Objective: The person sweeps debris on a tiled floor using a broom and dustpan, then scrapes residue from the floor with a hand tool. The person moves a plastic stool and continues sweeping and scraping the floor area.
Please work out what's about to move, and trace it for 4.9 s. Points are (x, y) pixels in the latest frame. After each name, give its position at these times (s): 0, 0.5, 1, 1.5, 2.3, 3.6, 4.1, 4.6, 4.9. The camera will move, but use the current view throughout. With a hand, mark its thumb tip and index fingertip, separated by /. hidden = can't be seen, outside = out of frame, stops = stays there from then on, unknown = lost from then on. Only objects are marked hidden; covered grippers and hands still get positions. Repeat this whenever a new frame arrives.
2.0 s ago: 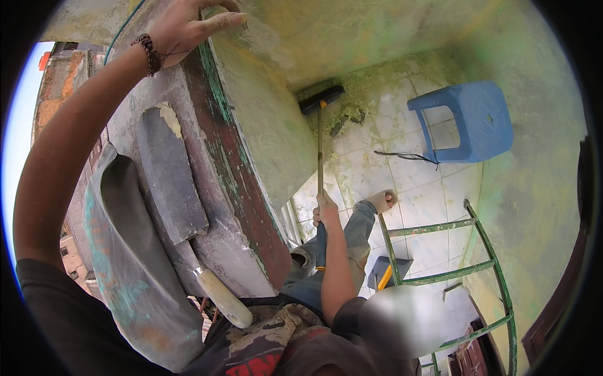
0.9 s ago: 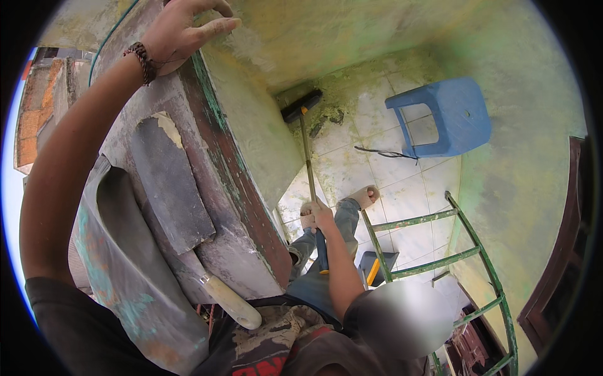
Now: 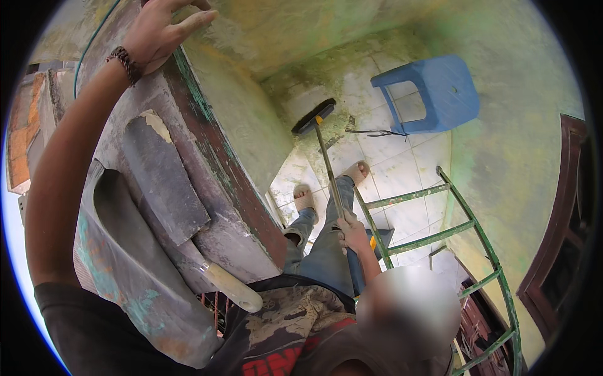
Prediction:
broom with black head and blue-yellow grip: (332, 180) (344, 172) (366, 147) (374, 122) (345, 174) (336, 130) (398, 83) (387, 78) (419, 58)
left hand: (209, 15)/(201, 8) (209, 14)/(201, 7) (197, 20)/(190, 14) (195, 25)/(185, 22) (193, 22)/(185, 19) (198, 25)/(190, 25) (194, 30)/(186, 27) (191, 39)/(185, 30) (222, 29)/(216, 18)
right hand: (335, 214)/(335, 202) (351, 203)/(348, 194) (368, 174)/(367, 167) (379, 145)/(375, 141) (352, 200)/(350, 189) (352, 151)/(352, 151) (412, 109)/(405, 106) (403, 95)/(397, 94) (434, 80)/(425, 78)

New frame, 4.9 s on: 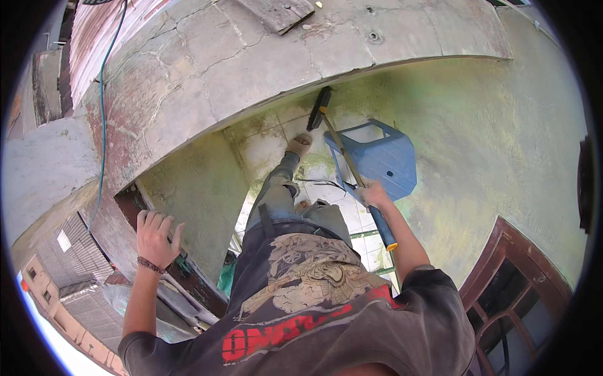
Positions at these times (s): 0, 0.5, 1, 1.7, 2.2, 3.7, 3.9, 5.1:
broom with black head and blue-yellow grip: (351, 162) (376, 188) (313, 189) (382, 159) (366, 163) (397, 141) (401, 137) (413, 122)
left hand: (182, 226)/(176, 219) (370, 95)/(396, 89) (366, 73)/(385, 73) (370, 71)/(385, 70) (363, 61)/(382, 67) (363, 101)/(380, 89) (365, 104)/(379, 89) (362, 104)/(368, 82)
right hand: (356, 188)/(351, 180) (367, 207)/(367, 203) (321, 225)/(318, 210) (375, 180)/(375, 171) (360, 183)/(359, 177) (396, 162)/(394, 154) (401, 162)/(399, 153) (412, 143)/(410, 144)

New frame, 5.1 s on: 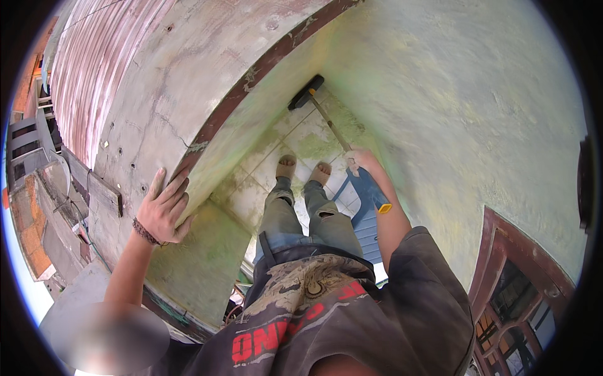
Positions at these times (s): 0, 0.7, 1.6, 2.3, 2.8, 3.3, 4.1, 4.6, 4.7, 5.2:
broom with black head and blue-yellow grip: (337, 134) (338, 136) (317, 161) (315, 159) (315, 159) (360, 166) (360, 166) (357, 160) (348, 149) (350, 121)
right hand: (344, 159)/(343, 160) (343, 163)/(340, 160) (334, 181)/(332, 180) (332, 178)/(332, 177) (334, 174)/(334, 174) (364, 191)/(362, 184) (370, 196)/(369, 187) (385, 188)/(385, 175) (382, 177)/(381, 166) (405, 127)/(409, 116)

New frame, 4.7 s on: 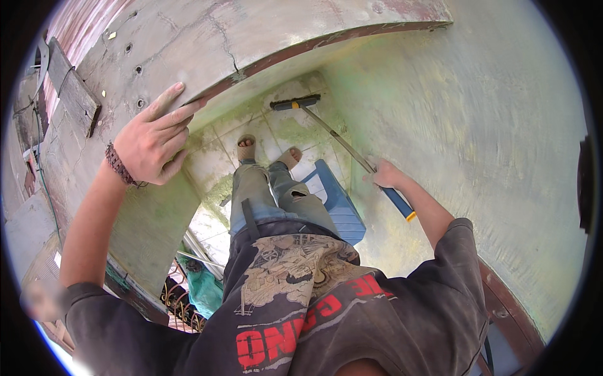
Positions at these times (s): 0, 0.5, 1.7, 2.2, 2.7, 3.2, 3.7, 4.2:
broom with black head and blue-yellow grip: (343, 143) (364, 118) (371, 108) (376, 174) (355, 166) (348, 167) (320, 191) (308, 153)
left hand: (177, 148)/(176, 141) (177, 148)/(175, 140) (365, 119)/(357, 108) (376, 193)/(374, 187) (346, 181)/(351, 169) (348, 191)/(346, 180) (323, 224)/(322, 215) (307, 168)/(307, 162)
right hand: (368, 179)/(368, 168) (413, 142)/(415, 134) (426, 137)/(426, 139) (429, 241)/(428, 240) (384, 231)/(383, 231) (370, 257)/(371, 252) (338, 266)/(338, 261) (296, 214)/(304, 204)

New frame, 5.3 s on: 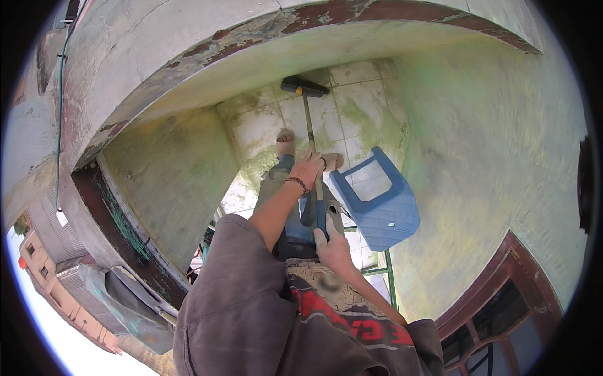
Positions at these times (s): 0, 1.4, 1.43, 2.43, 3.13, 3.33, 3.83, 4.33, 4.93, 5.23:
broom with black head and blue-yellow grip: (314, 155) (277, 161) (281, 161) (282, 159) (263, 165) (264, 177) (269, 183) (271, 188) (270, 225) (253, 272)
left hand: (324, 169)/(322, 164) (286, 178)/(282, 172) (295, 180)/(289, 172) (248, 229)/(249, 231) (235, 247)/(237, 244) (269, 260)/(269, 252) (276, 265)/(272, 250) (279, 275)/(278, 259) (273, 294)/(263, 285) (241, 327)/(245, 318)
right hand: (319, 231)/(331, 215) (280, 244)/(284, 240) (293, 247)/(297, 243) (272, 145)/(270, 148) (251, 151)/(253, 153) (252, 174)/(256, 176) (256, 183)/(258, 182) (259, 185)/(261, 186) (251, 214)/(251, 203) (171, 328)/(161, 312)

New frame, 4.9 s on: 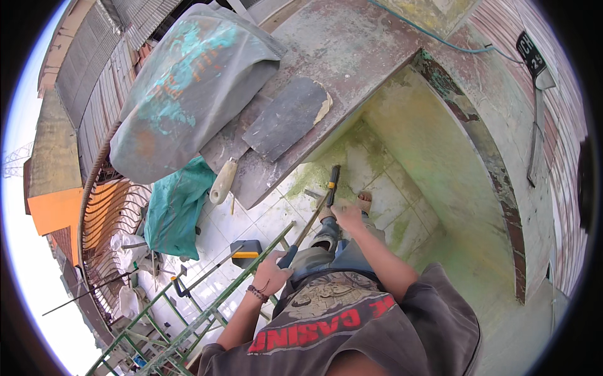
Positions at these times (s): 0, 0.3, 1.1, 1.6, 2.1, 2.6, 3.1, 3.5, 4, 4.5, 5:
broom with black head and blue-yellow grip: (311, 222) (284, 229) (258, 131) (259, 142) (263, 167) stops
metal scraper with cream handle: (233, 161) (233, 161) (255, 176) (305, 172) (421, 222) (436, 223) (435, 225) (442, 244) (423, 185) (397, 176) (399, 172)
left hand: (292, 270)/(284, 254) (259, 268)/(262, 263) (236, 157)/(231, 152) (250, 150)/(234, 143) (299, 246)/(298, 248) (328, 265)/(332, 261) (354, 269)/(351, 276) (370, 259)/(358, 267) (362, 236)/(354, 243) (357, 201)/(348, 198) (354, 193)/(346, 187)
right hand: (334, 205)/(339, 200) (252, 196)/(265, 171) (258, 200)/(266, 172) (327, 206)/(327, 163) (412, 237)/(417, 235) (432, 235)/(436, 228) (431, 235)/(436, 229) (437, 258)/(447, 251) (423, 194)/(428, 187) (399, 184)/(398, 176) (401, 183)/(399, 176)

